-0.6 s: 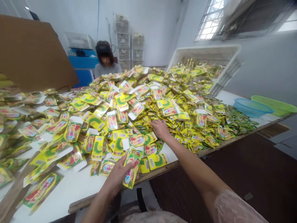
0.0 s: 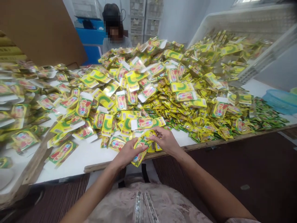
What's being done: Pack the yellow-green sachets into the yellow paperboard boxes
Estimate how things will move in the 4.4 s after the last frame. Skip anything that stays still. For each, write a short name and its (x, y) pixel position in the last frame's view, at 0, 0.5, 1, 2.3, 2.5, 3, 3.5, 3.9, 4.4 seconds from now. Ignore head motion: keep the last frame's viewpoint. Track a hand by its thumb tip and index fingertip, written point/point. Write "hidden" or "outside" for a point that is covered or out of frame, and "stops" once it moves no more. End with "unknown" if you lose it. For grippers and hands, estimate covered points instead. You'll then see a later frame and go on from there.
yellow paperboard box: (143, 123) (143, 123) (143, 123) (142, 123) (139, 123) (128, 131) (125, 131) (130, 135) (135, 148)
yellow sachet: (149, 136) (146, 141) (146, 143) hidden hidden hidden hidden hidden hidden
yellow sachet: hidden hidden hidden hidden hidden hidden (171, 129) (148, 129) (149, 132)
right hand: (147, 136)/(148, 134) (147, 143)/(147, 142) (147, 141)/(145, 136) (145, 126)/(147, 116) (143, 128)/(142, 120) (159, 112)/(158, 113) (173, 126)/(173, 124) (147, 132)/(151, 125) (147, 133)/(150, 127)

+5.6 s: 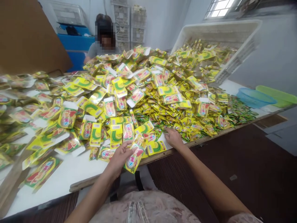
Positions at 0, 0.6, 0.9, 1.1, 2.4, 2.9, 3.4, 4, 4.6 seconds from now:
yellow paperboard box: (134, 158) (133, 158) (129, 161) (129, 163) hidden hidden hidden hidden hidden
yellow paperboard box: (134, 118) (134, 118) (134, 118) (134, 118) (134, 118) (134, 118) (135, 113) (143, 110) (140, 146)
green sachet: (164, 130) (146, 141) (140, 145) (141, 146) hidden hidden hidden hidden hidden
yellow sachet: hidden hidden hidden hidden hidden hidden hidden (161, 121) (151, 136)
right hand: (166, 134)/(163, 129) (150, 136)/(149, 135) (141, 143)/(142, 143) (140, 146)/(143, 146) (144, 121)/(138, 118) (158, 113)/(154, 113) (152, 112)/(146, 111) (162, 122)/(166, 121) (150, 138)/(150, 137)

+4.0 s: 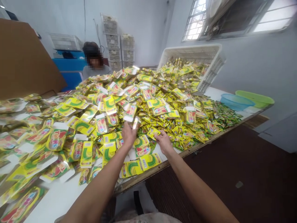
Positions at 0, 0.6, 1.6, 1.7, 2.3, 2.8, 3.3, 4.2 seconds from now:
yellow paperboard box: (135, 124) (132, 162) (131, 177) (133, 177) (136, 173) (131, 177) (130, 179) (127, 182)
yellow sachet: (154, 133) (144, 149) hidden hidden hidden hidden hidden hidden
green sachet: hidden hidden hidden hidden (149, 150) (141, 158) (141, 160) (138, 164)
left hand: (136, 128)/(131, 123) (132, 155)/(131, 150) (136, 166)/(133, 158) (137, 166)/(134, 159) (139, 163)/(137, 156) (135, 167)/(134, 158) (135, 168)/(135, 160) (133, 169)/(135, 162)
right hand: (154, 134)/(158, 132) (142, 152)/(143, 150) (159, 142)/(156, 140) (158, 139)/(156, 139) (151, 148)/(154, 149) (140, 161)/(142, 161) (143, 160)/(139, 157) (135, 164)/(143, 161)

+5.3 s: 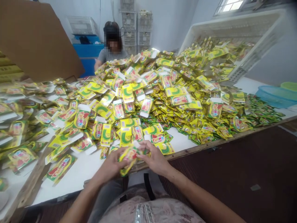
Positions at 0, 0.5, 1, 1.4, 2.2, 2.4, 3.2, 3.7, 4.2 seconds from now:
yellow paperboard box: (157, 139) (156, 136) (144, 139) (141, 144) (143, 157) (145, 158) (146, 159) (145, 156) (143, 157)
green sachet: hidden hidden hidden (165, 135) (155, 145) (155, 148) hidden hidden hidden
yellow sachet: hidden hidden hidden hidden hidden hidden hidden (181, 131) (154, 144)
left hand: (129, 158)/(129, 149) (105, 129)/(101, 127) (145, 137)/(139, 132) (142, 141)/(139, 136) (147, 150)/(145, 144) (149, 151)/(146, 146) (149, 150)/(146, 146) (149, 147)/(146, 144) (146, 149)/(145, 145)
right hand: (140, 154)/(140, 144) (159, 135)/(163, 130) (167, 134)/(167, 135) (161, 134)/(165, 136) (155, 149)/(159, 148) (155, 144)/(155, 143) (175, 136)/(174, 135) (182, 132)/(180, 130) (159, 143)/(160, 141)

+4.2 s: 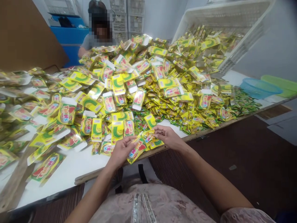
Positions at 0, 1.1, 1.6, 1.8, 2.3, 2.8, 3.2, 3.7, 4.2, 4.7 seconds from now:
yellow paperboard box: (150, 121) (150, 121) (150, 121) (151, 122) (151, 124) (136, 134) (137, 136) (139, 140) (140, 151) (136, 146)
yellow sachet: (148, 136) (146, 143) hidden hidden hidden hidden hidden hidden hidden hidden
yellow sachet: hidden hidden hidden hidden hidden hidden hidden (157, 123) (151, 141) hidden
left hand: (139, 142)/(138, 138) (144, 147)/(142, 141) unknown
right hand: (152, 136)/(153, 133) (145, 140)/(146, 141) (144, 136)/(145, 133) (154, 128)/(157, 122) (152, 128)/(154, 122) (158, 124)/(154, 121) (164, 117)/(161, 115) (163, 124)/(163, 123) (154, 135)/(151, 134) (160, 130)/(163, 129)

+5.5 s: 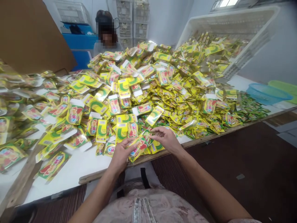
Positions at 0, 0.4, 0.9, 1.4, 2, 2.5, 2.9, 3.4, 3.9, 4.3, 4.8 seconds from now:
yellow paperboard box: (137, 149) (133, 150) (110, 147) hidden hidden hidden hidden hidden hidden hidden hidden
yellow paperboard box: (144, 148) (144, 148) (144, 148) (144, 148) (142, 144) (141, 138) (138, 144) (141, 149) (145, 156) (145, 153) (141, 151)
green sachet: (147, 138) (141, 141) hidden hidden hidden hidden hidden hidden hidden hidden hidden
green sachet: hidden hidden hidden hidden hidden hidden (159, 135) (152, 141) (156, 148) (154, 140) (146, 139)
left hand: (138, 144)/(137, 139) (135, 143)/(134, 140) (110, 145)/(107, 142) (100, 131)/(94, 122) (147, 145)/(148, 134) (139, 134)/(143, 133) (143, 142)/(139, 135) (146, 146)/(144, 137) (149, 150)/(148, 143) (149, 147)/(145, 139) (145, 144)/(141, 137)
right hand: (147, 138)/(150, 136) (143, 143)/(143, 143) (143, 147)/(142, 140) (155, 150)/(154, 136) (161, 141)/(156, 131) (160, 139)/(155, 134) (162, 132)/(161, 131) (153, 138)/(153, 134) (152, 143)/(149, 144) (170, 116)/(170, 114) (164, 129)/(167, 130)

